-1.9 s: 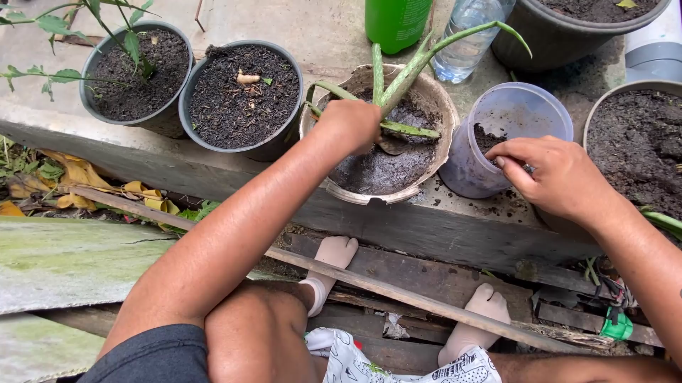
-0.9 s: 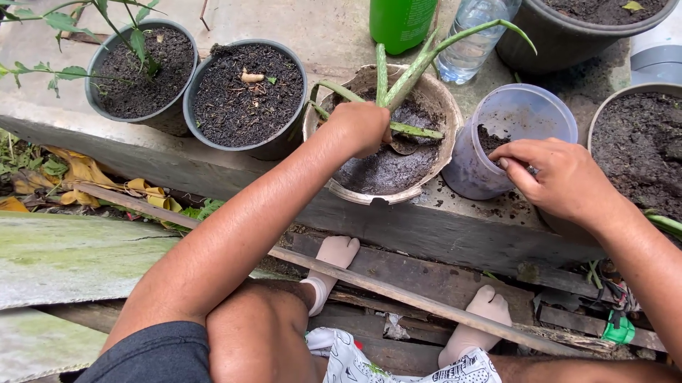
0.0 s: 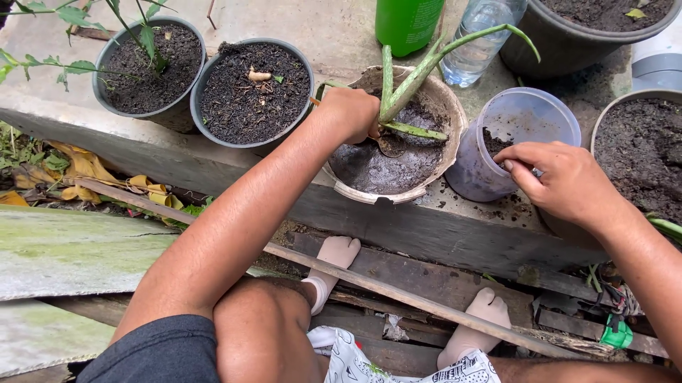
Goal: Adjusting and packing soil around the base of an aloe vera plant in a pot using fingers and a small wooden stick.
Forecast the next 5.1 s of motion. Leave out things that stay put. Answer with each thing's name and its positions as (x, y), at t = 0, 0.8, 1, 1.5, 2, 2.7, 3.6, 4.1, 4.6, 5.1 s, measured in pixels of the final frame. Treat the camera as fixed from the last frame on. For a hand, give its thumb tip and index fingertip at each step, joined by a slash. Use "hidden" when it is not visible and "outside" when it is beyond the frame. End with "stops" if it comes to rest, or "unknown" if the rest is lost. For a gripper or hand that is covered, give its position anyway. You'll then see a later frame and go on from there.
small spoon with wooden-colored handle: (382, 144) (380, 144) (385, 164) (377, 156) (374, 151) (400, 161) (405, 160) (408, 157) (407, 160) (398, 149)
left hand: (380, 141)/(366, 125) (365, 131)/(373, 137) (363, 151)/(374, 158) (354, 145)/(367, 149) (352, 131)/(365, 146) (386, 144)/(395, 153) (384, 137)/(398, 154) (388, 152)/(399, 153) (383, 154)/(400, 157) (382, 147)/(388, 149)

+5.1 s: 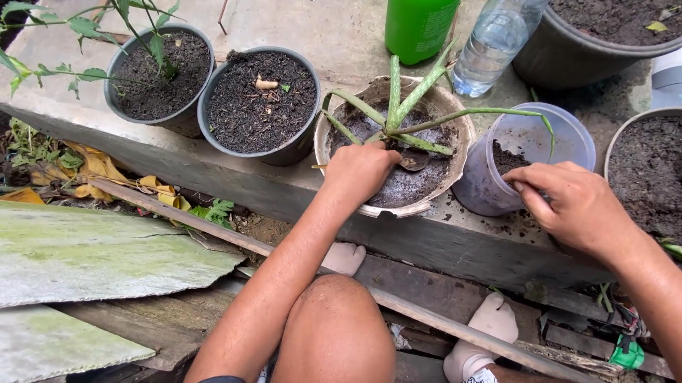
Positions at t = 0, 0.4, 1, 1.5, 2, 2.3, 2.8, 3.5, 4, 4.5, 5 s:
small spoon with wooden-colored handle: (406, 163) (399, 160) (405, 156) (409, 161) (414, 164) (425, 157) (418, 159) (411, 178) (397, 167) (384, 159) (391, 161)
left hand: (389, 160)/(395, 161) (372, 167)/(382, 167) (380, 162)/(394, 157) (389, 166)/(402, 163) (391, 167)/(412, 161) (398, 163)/(418, 153) (396, 159)/(413, 155) (390, 169)/(407, 172) (369, 165)/(389, 163) (356, 156)/(378, 155) (374, 161)/(384, 158)

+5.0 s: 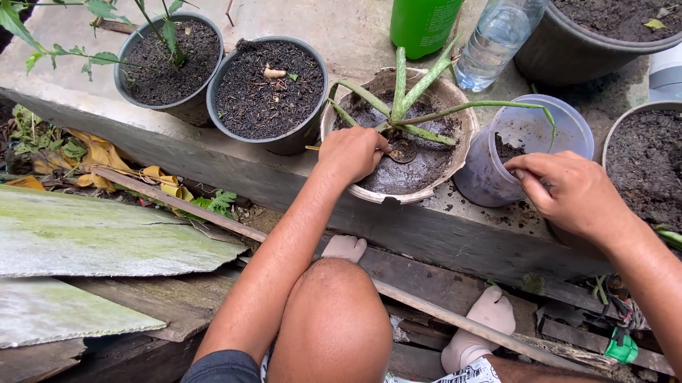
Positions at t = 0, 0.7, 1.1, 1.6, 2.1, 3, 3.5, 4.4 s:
small spoon with wooden-colored handle: (394, 152) (411, 162) (405, 150) (410, 167) (412, 161) (407, 153) (418, 168) (387, 151)
left hand: (378, 152)/(388, 149) (395, 162)/(405, 161) (384, 148)/(400, 147) (395, 165)/(407, 162) (391, 160)/(405, 157) (385, 151)/(406, 151) (401, 166)/(412, 163) (365, 148)/(382, 150)

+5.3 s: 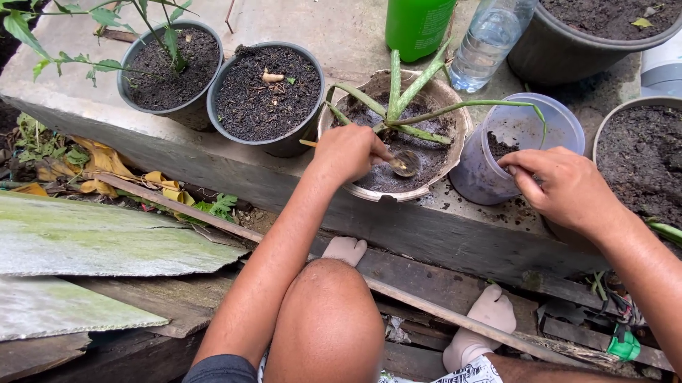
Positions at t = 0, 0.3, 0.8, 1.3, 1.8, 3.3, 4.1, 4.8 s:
small spoon with wooden-colored handle: (395, 162) (391, 161) (409, 163) (403, 154) (394, 144) (421, 154) (413, 149) (408, 145)
left hand: (379, 159)/(391, 159) (379, 161)/(385, 159) (392, 160)/(404, 160) (392, 154)/(400, 151) (377, 146)/(385, 149) (393, 154)/(416, 152) (392, 151)/(396, 158) (376, 151)/(398, 149)

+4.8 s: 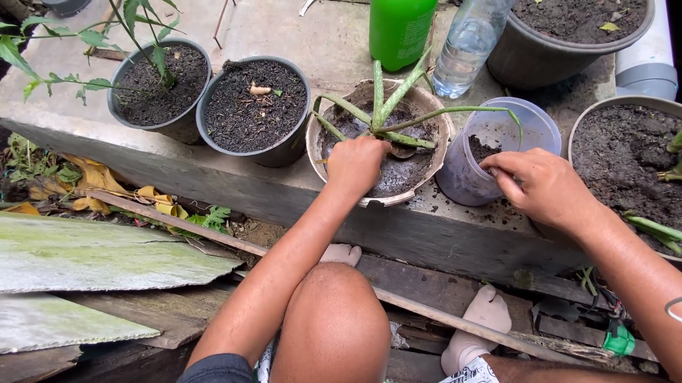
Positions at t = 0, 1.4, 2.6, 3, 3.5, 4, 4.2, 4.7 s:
small spoon with wooden-colored handle: (395, 150) (396, 197) (401, 166) (403, 155) (399, 154) (401, 149) (415, 151) (407, 151)
left hand: (364, 156)/(386, 154) (397, 168)/(400, 151) (380, 124)/(376, 126) (372, 130)/(371, 131) (379, 124)/(379, 124) (372, 127)/(370, 133) (356, 118)/(353, 128) (369, 124)/(366, 130)
right hand: (498, 176)/(483, 167) (493, 166)/(484, 160) (406, 180)/(421, 175) (420, 153)/(422, 164) (418, 153)/(423, 162) (430, 154)/(422, 163) (449, 151)/(444, 159) (434, 149)/(427, 163)

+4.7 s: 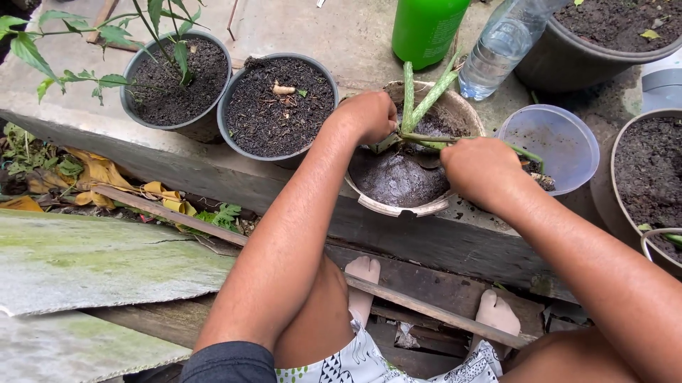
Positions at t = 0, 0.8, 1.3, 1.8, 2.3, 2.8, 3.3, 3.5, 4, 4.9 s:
small spoon with wooden-colored handle: (435, 160) (441, 166) (430, 171) (412, 171) (403, 180) (403, 180) (432, 172) (416, 188) (413, 164) (396, 178)
left hand: (394, 129)/(391, 136) (390, 132)/(389, 135) (390, 132)/(388, 134) (388, 134)/(387, 137) (389, 134)/(386, 139) (384, 134)/(384, 140) (385, 133)/(384, 139) (384, 134)/(382, 139) (385, 124)/(382, 130) (381, 124)/(380, 131)
right hand: (464, 158)/(454, 172) (476, 164)/(467, 172) (465, 171)/(451, 174) (450, 176)/(434, 180) (438, 180)/(421, 185) (441, 176)/(423, 181) (471, 171)/(459, 175) (450, 181)/(436, 189) (451, 169)/(433, 171) (438, 181)/(420, 186)

